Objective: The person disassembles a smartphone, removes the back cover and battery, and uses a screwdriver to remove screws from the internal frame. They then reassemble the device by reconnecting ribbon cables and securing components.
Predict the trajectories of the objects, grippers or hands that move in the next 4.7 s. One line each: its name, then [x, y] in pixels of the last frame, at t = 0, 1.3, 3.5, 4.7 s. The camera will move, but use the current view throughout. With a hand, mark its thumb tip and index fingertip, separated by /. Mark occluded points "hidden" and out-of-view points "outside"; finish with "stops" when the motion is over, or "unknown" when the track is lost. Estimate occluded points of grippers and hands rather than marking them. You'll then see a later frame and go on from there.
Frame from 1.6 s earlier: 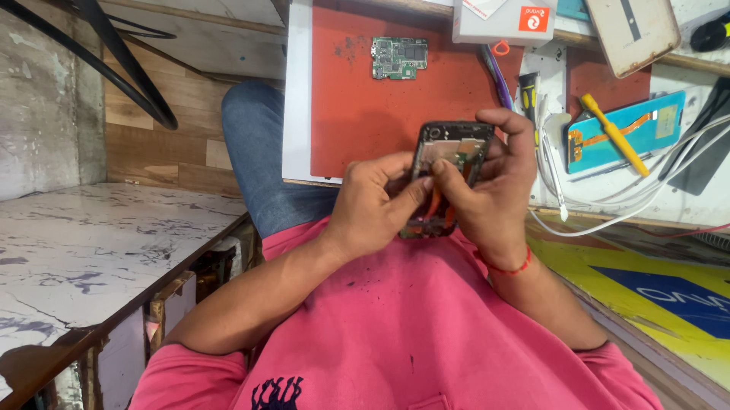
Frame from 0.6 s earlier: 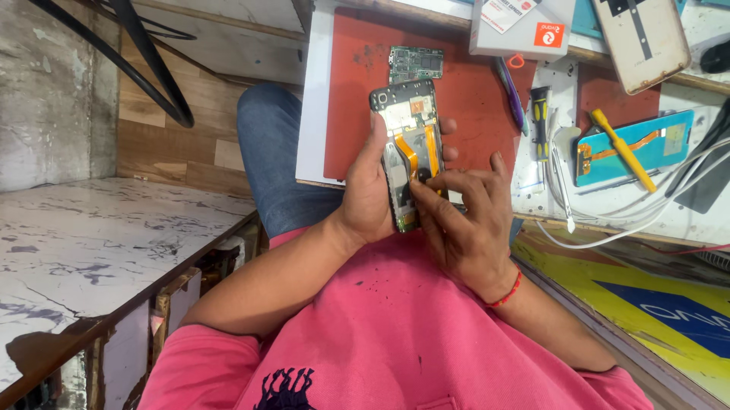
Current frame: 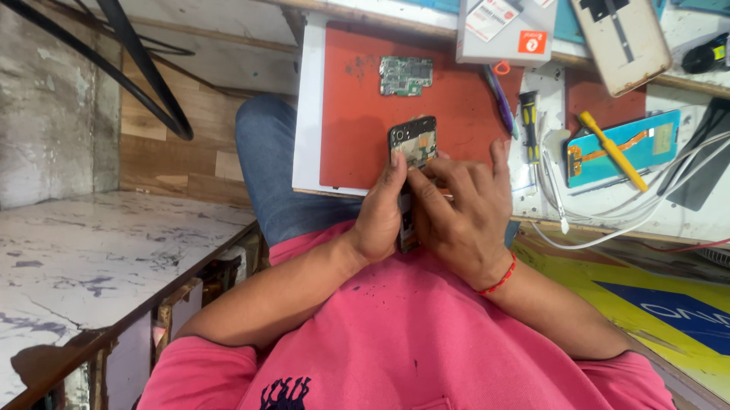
opened smartphone with orange ribbon cables: [413, 169] [423, 162] [409, 138] [405, 152]
grey battery box with orange label: [505, 30] [505, 30] [505, 31] [512, 11]
left hand: [390, 154]/[442, 157] [384, 130]/[430, 125] [346, 114]/[381, 95] outside
right hand: [418, 190]/[408, 164] [431, 159]/[450, 119] [509, 22]/outside [455, 182]/[478, 169]

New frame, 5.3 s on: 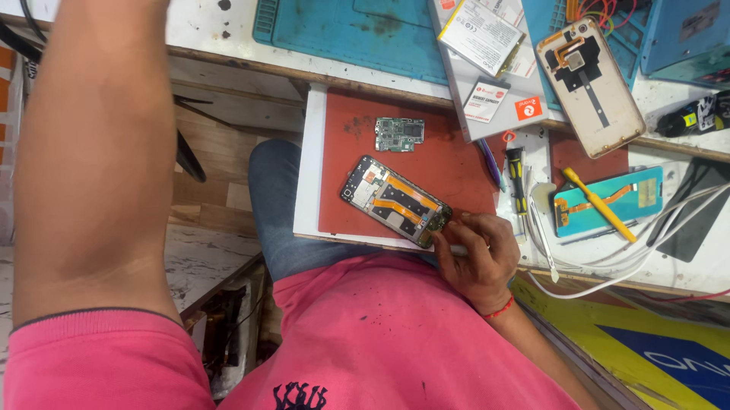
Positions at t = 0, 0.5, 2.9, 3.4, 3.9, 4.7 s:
blue and white cardboard box: [362, 17] [363, 15] [259, 44] stops
grey battery box with orange label: [493, 74] [493, 74] [493, 74] [472, 88] hidden hidden
left hand: [285, 58]/[276, 33] [290, 35]/[306, 10] [399, 51]/[407, 50] [375, 78]/[375, 79] [391, 170]/[392, 164] [411, 266]/[423, 244]
right hand: [438, 231]/[454, 227] [438, 230]/[456, 225] [474, 209]/[489, 210] [452, 62]/[473, 60] [438, 188]/[435, 175] [453, 215]/[452, 198]

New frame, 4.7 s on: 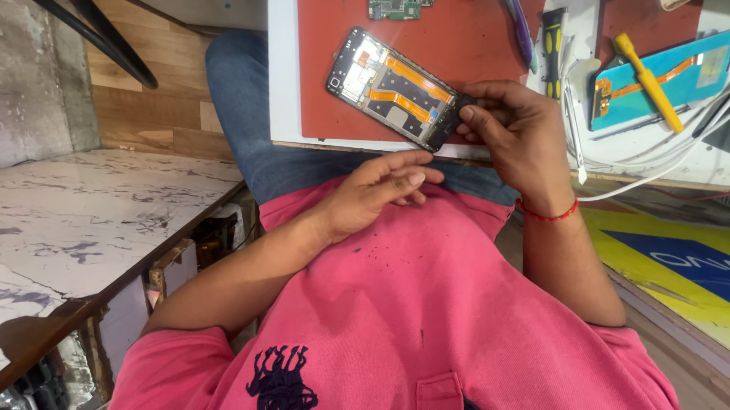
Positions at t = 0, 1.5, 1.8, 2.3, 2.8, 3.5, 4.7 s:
blue-backed phone display panel: [662, 82] [662, 82] [674, 89] [703, 97] [686, 86] [672, 90] [672, 90]
yellow pry tool: [649, 82] [649, 82] [649, 82] [667, 90] [662, 93] [654, 97] [654, 97]
small black speaker module: hidden hidden hidden [623, 75] [557, 96] [458, 127] [436, 121]
right hand: [468, 111]/[466, 91] [590, 180]/[602, 183] [606, 122]/[686, 69] [649, 125]/[678, 95] [637, 94]/[662, 72] [476, 148]/[483, 155] [452, 112]/[462, 98]

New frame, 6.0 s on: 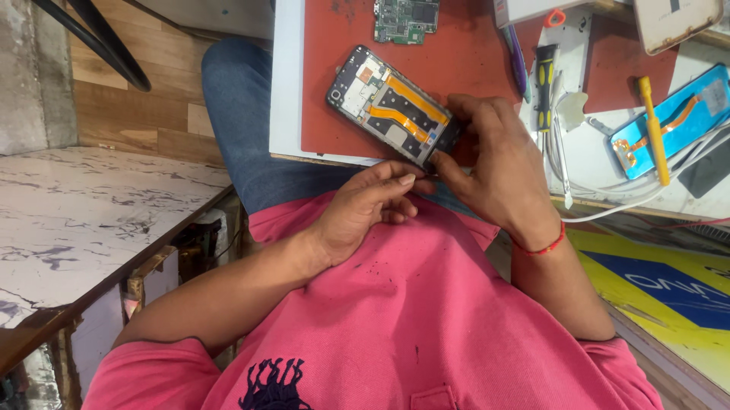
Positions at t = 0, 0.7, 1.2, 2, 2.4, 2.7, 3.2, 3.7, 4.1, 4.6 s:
opened smartphone with orange ribbon cables: [394, 108] [384, 107] [425, 98] [411, 81] [400, 103] [405, 112] [410, 111] [412, 105] stops
blue-backed phone display panel: [673, 121] [673, 121] [673, 121] [673, 121] [673, 121] [673, 121] [673, 121] [673, 121] [702, 107] [685, 134]
yellow pry tool: [654, 130] [654, 130] [654, 130] [654, 130] [654, 130] [654, 130] [654, 130] [654, 130] [654, 130] [699, 130]
small black speaker module: [444, 143] [421, 168] [434, 173] [430, 156] [446, 145] [460, 131] [464, 124] [471, 110] stops
left hand: [406, 177]/[420, 174] [404, 177]/[400, 158] [413, 180]/[414, 166] [409, 167]/[409, 147] [417, 184]/[420, 158] [426, 201]/[434, 173] [401, 169]/[397, 158] [405, 156]/[404, 148] [455, 149]/[467, 133] [455, 146]/[464, 134]
right hand: [441, 158]/[453, 104] [435, 159]/[433, 136] [437, 169]/[454, 132] [449, 154]/[452, 122] [465, 134]/[449, 109] [471, 114]/[459, 93] [478, 107]/[492, 82] [482, 101]/[507, 81] [613, 135]/[639, 139] [571, 168]/[588, 161]

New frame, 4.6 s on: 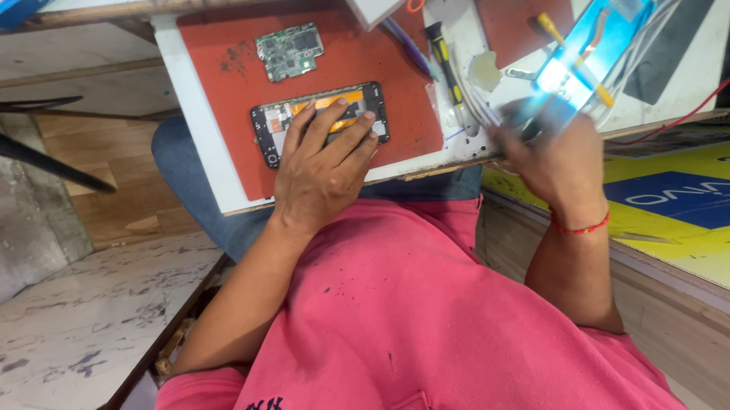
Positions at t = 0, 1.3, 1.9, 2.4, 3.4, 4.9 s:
black and yellow screwdriver: [446, 66] [401, 160] [392, 176] [469, 132] [535, 32] [569, 1]
right hand: [494, 128]/[509, 116] [415, 154]/[387, 133] [404, 166]/[381, 143] [467, 125]/[463, 108] outside [530, 10]/[533, 6]

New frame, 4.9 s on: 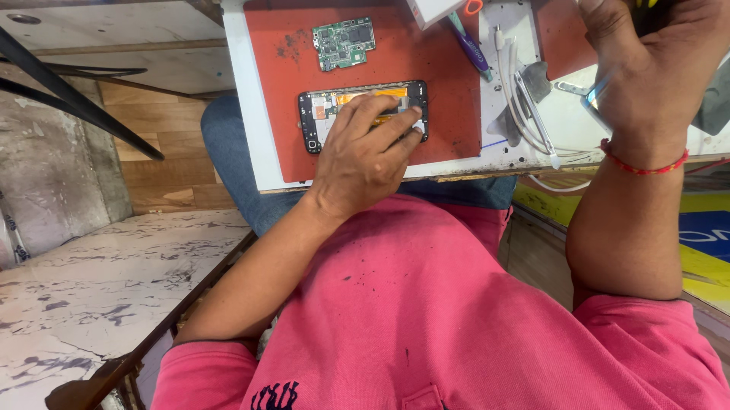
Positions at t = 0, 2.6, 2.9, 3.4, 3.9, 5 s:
black and yellow screwdriver: [646, 7] hidden [459, 88] [486, 64] [483, 64] [463, 80]

